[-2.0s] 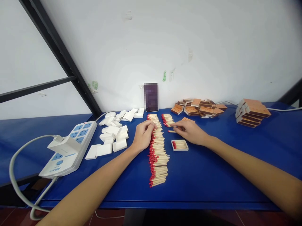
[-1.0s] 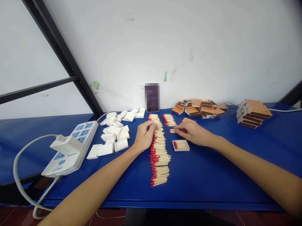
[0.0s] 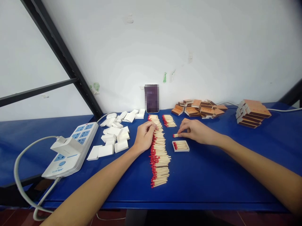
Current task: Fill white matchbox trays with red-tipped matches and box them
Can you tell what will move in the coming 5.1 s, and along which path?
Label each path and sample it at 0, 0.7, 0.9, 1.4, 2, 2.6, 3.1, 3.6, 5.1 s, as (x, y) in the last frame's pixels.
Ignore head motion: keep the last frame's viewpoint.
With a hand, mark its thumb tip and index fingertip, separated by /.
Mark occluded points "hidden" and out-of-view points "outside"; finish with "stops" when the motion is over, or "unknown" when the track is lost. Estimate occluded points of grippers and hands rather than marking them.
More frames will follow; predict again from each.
small bunch of red-tipped matches: (178, 136) (178, 136) (179, 137) (179, 137) (186, 136) (181, 140) (180, 144) (180, 144) hidden
right hand: (176, 134)/(178, 137) (177, 136)/(175, 138) (178, 136)/(176, 138) (179, 136)/(178, 138) (188, 138)/(188, 139) (181, 144)/(184, 144) (179, 149)/(182, 150) (179, 147)/(182, 148) (181, 149)/(176, 141)

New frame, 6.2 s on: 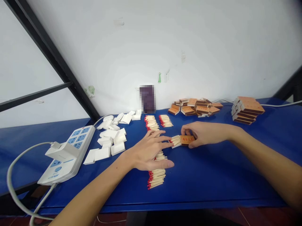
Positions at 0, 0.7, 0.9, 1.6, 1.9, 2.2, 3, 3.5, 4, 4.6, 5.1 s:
white matchbox tray with matches: (176, 141) (176, 143) (175, 144) (175, 144) (176, 143) (175, 143) (196, 132) hidden hidden hidden hidden
orange matchbox sleeve: (188, 139) (187, 141) (186, 142) (183, 142) (184, 142) (182, 142) (203, 131) (244, 123) (239, 122) (241, 122) (244, 124)
left hand: (175, 168)/(176, 147) (176, 170)/(176, 147) (177, 171)/(176, 147) (174, 162)/(174, 144) (176, 164)/(172, 145) (177, 166)/(172, 145) (155, 133)/(149, 144) (144, 123)/(144, 128) (148, 126)/(147, 131) (136, 123)/(136, 118) (130, 128)/(132, 119)
right hand: (190, 148)/(187, 139) (189, 148)/(184, 140) (188, 151)/(184, 141) (183, 151)/(180, 141) (184, 151)/(181, 141) (182, 150)/(178, 141) (203, 136)/(197, 132) (244, 127)/(239, 127) (235, 123)/(241, 125) (235, 124)/(241, 129) (189, 114)/(178, 108)

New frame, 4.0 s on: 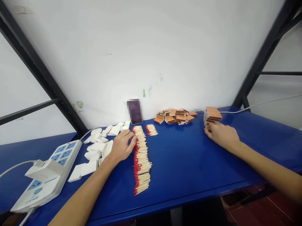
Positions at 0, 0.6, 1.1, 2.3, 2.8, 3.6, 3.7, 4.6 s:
left hand: (135, 137)/(135, 141) (125, 134)/(125, 130) (119, 140)/(122, 131) (155, 147)/(158, 136) (150, 140)/(151, 141) (132, 135)/(127, 145) (132, 135)/(127, 145) (131, 134)/(134, 138)
right hand: (206, 128)/(211, 130) (205, 129)/(210, 133) (171, 124)/(163, 118) (160, 134)/(161, 133) (157, 135)/(155, 136) (158, 133)/(153, 133) (158, 132)/(154, 133) (156, 135)/(154, 137)

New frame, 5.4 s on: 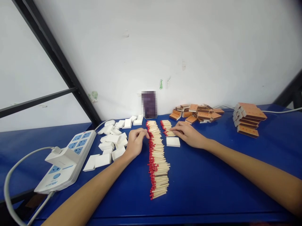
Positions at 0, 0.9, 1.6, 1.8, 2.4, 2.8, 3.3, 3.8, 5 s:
white matchbox tray: (173, 142) (173, 142) (173, 142) (173, 142) (173, 142) (173, 142) (173, 142) (172, 147) (178, 150)
left hand: (146, 130)/(148, 140) (143, 127)/(148, 134) (142, 128)/(146, 131) stops
right hand: (173, 131)/(169, 132) (176, 135)/(172, 137) (171, 137)/(169, 137) (171, 137)/(169, 137) (171, 137)/(169, 136) (171, 138)/(169, 138) (173, 136)/(168, 138) (172, 144)/(171, 142) (171, 138)/(173, 140)

